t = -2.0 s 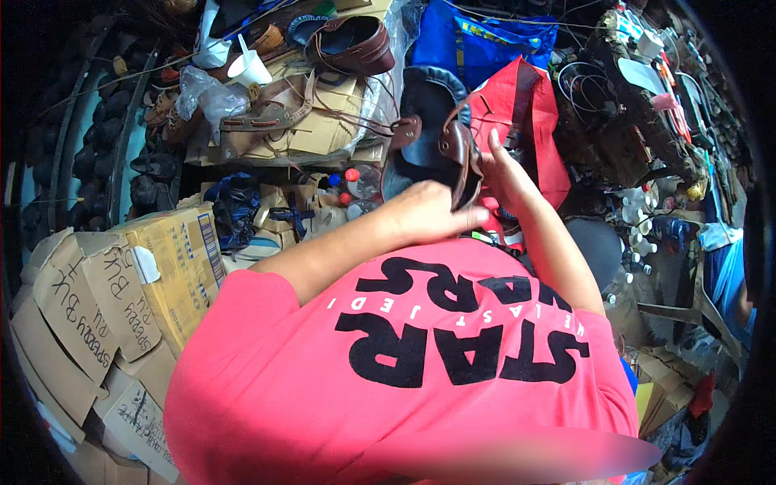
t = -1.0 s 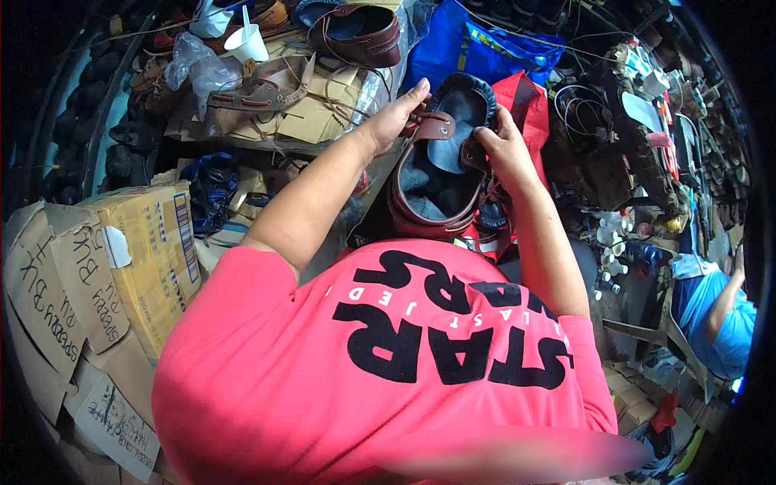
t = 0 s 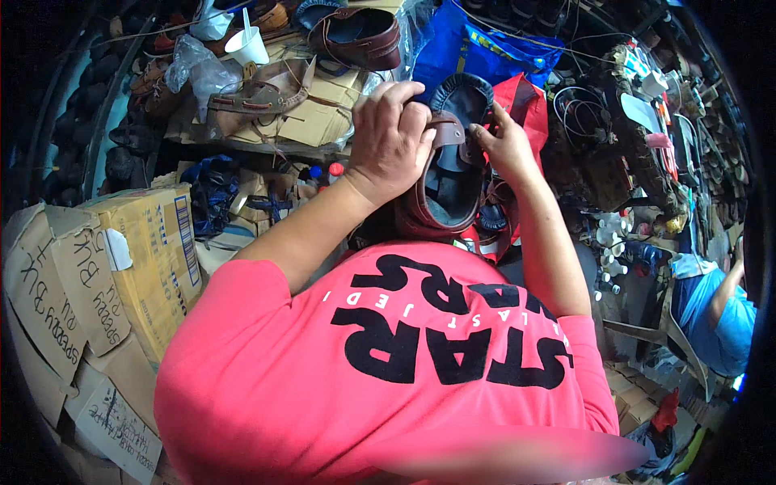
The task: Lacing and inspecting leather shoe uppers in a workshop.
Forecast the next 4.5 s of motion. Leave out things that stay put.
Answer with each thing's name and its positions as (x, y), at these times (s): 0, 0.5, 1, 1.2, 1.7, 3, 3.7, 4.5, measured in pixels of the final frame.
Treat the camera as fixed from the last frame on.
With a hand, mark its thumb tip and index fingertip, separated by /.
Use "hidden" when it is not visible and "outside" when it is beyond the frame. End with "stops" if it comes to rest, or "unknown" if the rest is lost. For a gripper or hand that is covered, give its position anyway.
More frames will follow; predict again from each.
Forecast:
nested pair of brown leather shoe uppers: (451, 158) (438, 151) (437, 147) (439, 147) (441, 149) (439, 177) (440, 169) (444, 161)
left hand: (438, 129)/(423, 119) (433, 242)/(420, 218) (439, 239)/(428, 215) (440, 241)/(429, 217) (445, 243)/(434, 219) (520, 180)/(536, 160) (446, 95)/(442, 103) (436, 66)/(437, 65)
right hand: (468, 125)/(483, 101) (530, 112)/(531, 98) (555, 147)/(546, 146) (509, 167)/(480, 191) (482, 117)/(473, 114) (445, 129)/(437, 104) (440, 142)/(439, 135) (517, 113)/(492, 123)

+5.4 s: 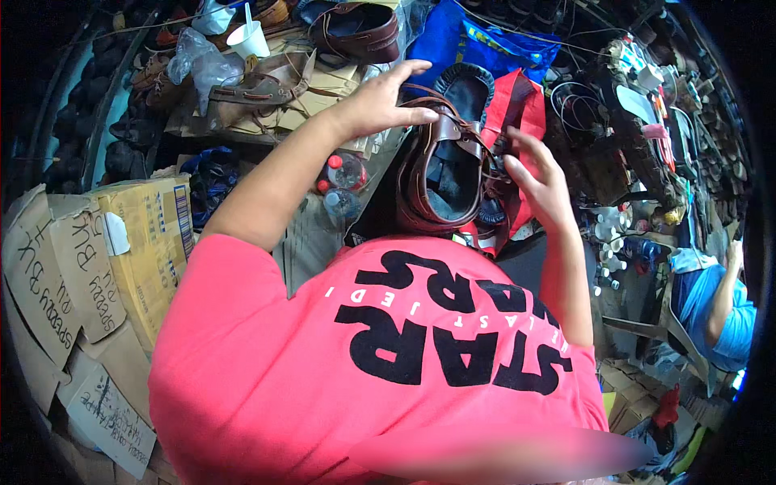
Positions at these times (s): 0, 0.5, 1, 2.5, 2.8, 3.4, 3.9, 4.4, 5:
nested pair of brown leather shoe uppers: (446, 152) (448, 147) (448, 158) (449, 155) (444, 151) (449, 152) (451, 149) (446, 153) (516, 187)
left hand: (432, 117)/(428, 73) (426, 90)/(402, 85) (515, 111)/(512, 94) (468, 109)/(463, 103) (469, 90)/(464, 104) (474, 91)/(465, 97) (465, 99)/(457, 97) (460, 96)/(448, 85) (498, 211)/(506, 141)
right hand: (507, 160)/(513, 136) (532, 137)/(516, 142) (472, 120)/(462, 117) (485, 126)/(482, 112) (463, 126)/(467, 107) (473, 116)/(477, 114) (474, 149)/(481, 154) (478, 168)/(481, 181) (532, 216)/(536, 184)

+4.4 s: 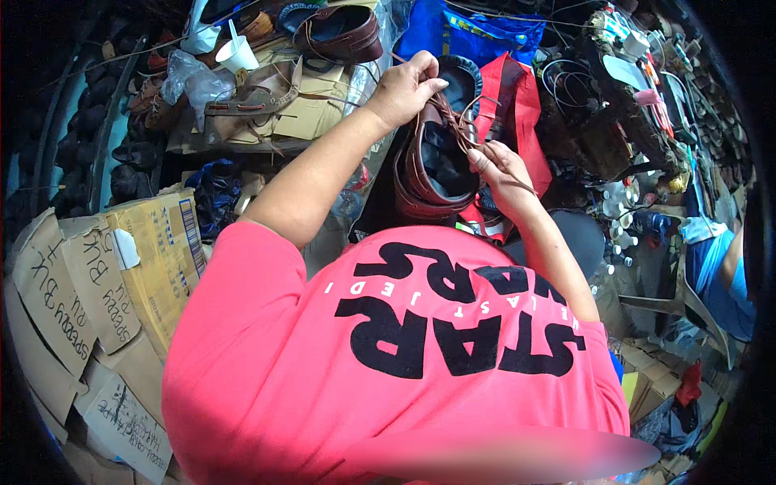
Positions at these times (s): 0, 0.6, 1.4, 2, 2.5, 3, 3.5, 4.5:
nested pair of brown leather shoe uppers: (439, 143) (513, 169) (518, 375) hidden hidden hidden hidden hidden
brown leather shoe upper with dark lining: hidden hidden hidden (508, 187) (480, 179) (518, 115) (552, 150) (546, 185)
red tote bag: (512, 131) (512, 131) (512, 131) (521, 149) (513, 132) (500, 151) (490, 146) (498, 147)
left hand: (446, 86)/(433, 76) (494, 193)/(495, 123) (547, 195)/(572, 169) (499, 165)/(499, 156) (490, 215)/(489, 199) (467, 54)/(491, 63) (496, 121)/(491, 127) (452, 173)/(441, 160)
right hand: (471, 153)/(476, 166) (532, 196)/(533, 164) (518, 402)/(520, 401) (560, 149)/(563, 168) (552, 162)/(555, 178) (565, 138)/(544, 141) (602, 156)/(583, 148) (547, 174)/(550, 178)

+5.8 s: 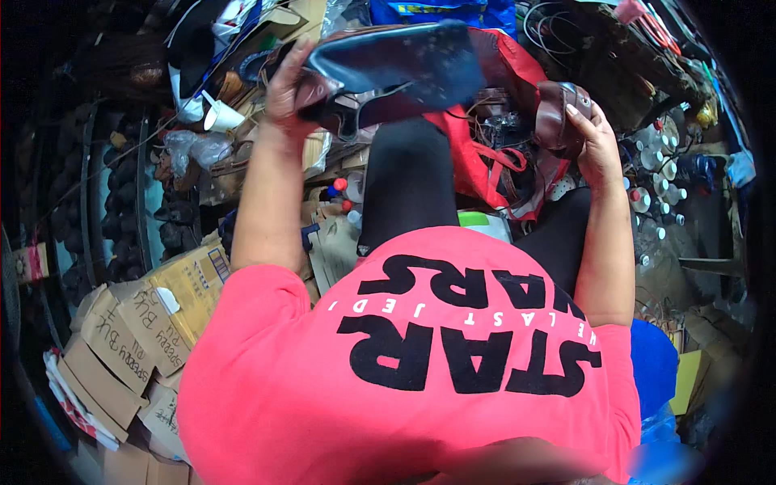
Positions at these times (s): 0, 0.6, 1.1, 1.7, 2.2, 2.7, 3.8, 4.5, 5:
brown leather shoe upper with dark lining: (561, 118) (567, 130) (573, 136) (482, 94) (486, 92) (416, 90) (420, 130) (393, 138) (396, 146)
brown leather shoe upper with dark lining: (388, 75) (379, 120) (325, 196) (395, 187) (376, 184) (401, 161) (403, 202) (417, 188) (426, 193)
left hand: (305, 39)/(347, 41) (415, 152)/(397, 153) (341, 193)/(332, 186) (337, 164)/(361, 169) (332, 156)/(348, 157) (421, 191)/(404, 150) (419, 194)/(399, 136) (412, 228)/(399, 208) (404, 236)/(399, 215)
right hand: (569, 107)/(565, 93) (579, 121)/(574, 108) (585, 123)/(579, 111) (475, 92)/(484, 81) (484, 89)/(490, 79) (408, 136)/(410, 119) (444, 218)/(432, 201) (429, 127)/(440, 116) (483, 33)/(477, 26)

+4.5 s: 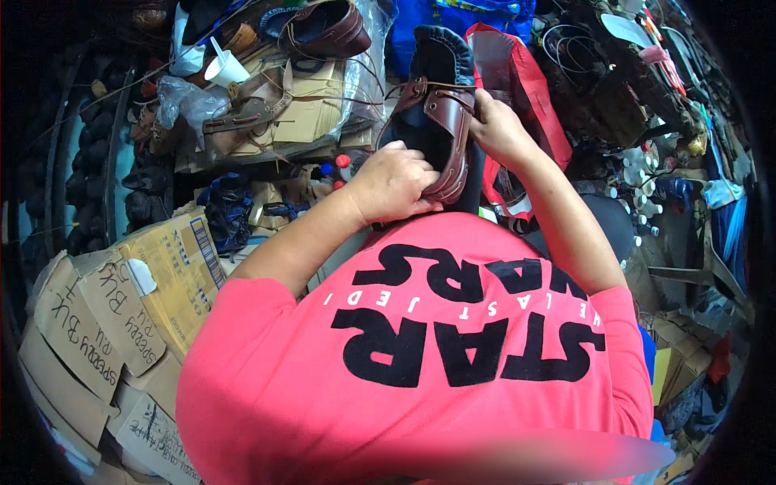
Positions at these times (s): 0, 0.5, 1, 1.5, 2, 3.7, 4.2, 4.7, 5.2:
brown leather shoe upper with dark lining: (434, 115) (451, 121) (429, 113) (417, 109) (445, 117) (440, 125) (443, 124) (453, 129) (449, 126)
brown leather shoe upper with dark lining: (444, 170) (455, 176) (444, 164) (460, 140) (449, 138) (441, 149) (444, 149) stops
left hand: (436, 209)/(425, 187) (427, 216)/(424, 195) (433, 208)/(422, 186) (426, 203)/(415, 180) (484, 212)/(454, 205) (415, 93)/(405, 90) (399, 73)/(421, 92) (432, 68)/(445, 100) (423, 76)/(448, 93)
right hand: (462, 113)/(471, 105) (547, 43)/(537, 36) (460, 121)/(459, 110) (498, 120)/(486, 116) (497, 87)/(489, 97) (512, 117)/(494, 149) (464, 102)/(475, 105) (466, 93)/(477, 96) (462, 105)/(480, 95)

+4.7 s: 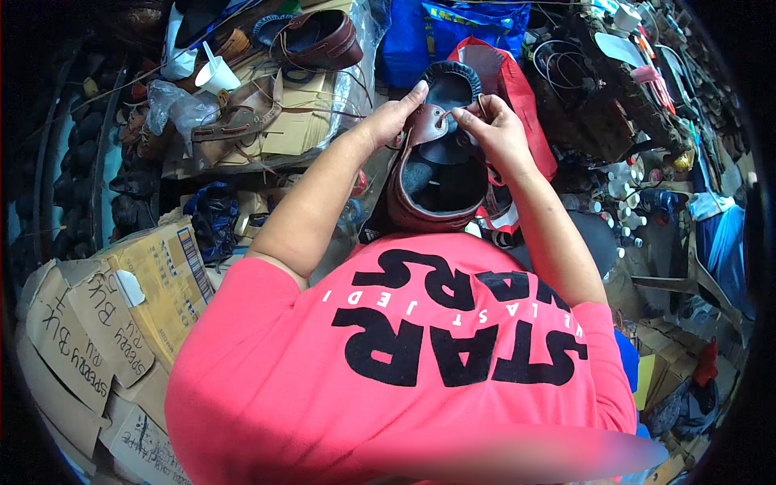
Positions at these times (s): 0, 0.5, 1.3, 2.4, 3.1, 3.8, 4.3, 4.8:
left hand: (423, 84)/(434, 116) (414, 92)/(437, 109) (384, 107)/(401, 111) (403, 92)/(395, 75) (482, 52)/(488, 59) (422, 157)/(418, 143) (448, 110)/(470, 104) (441, 105)/(453, 101)
right hand: (456, 111)/(466, 113) (451, 122)/(469, 111) (448, 123)/(462, 111) (494, 93)/(479, 116) (465, 98)/(453, 83) (464, 98)/(452, 110) (461, 114)/(457, 105) (462, 110)/(462, 102)

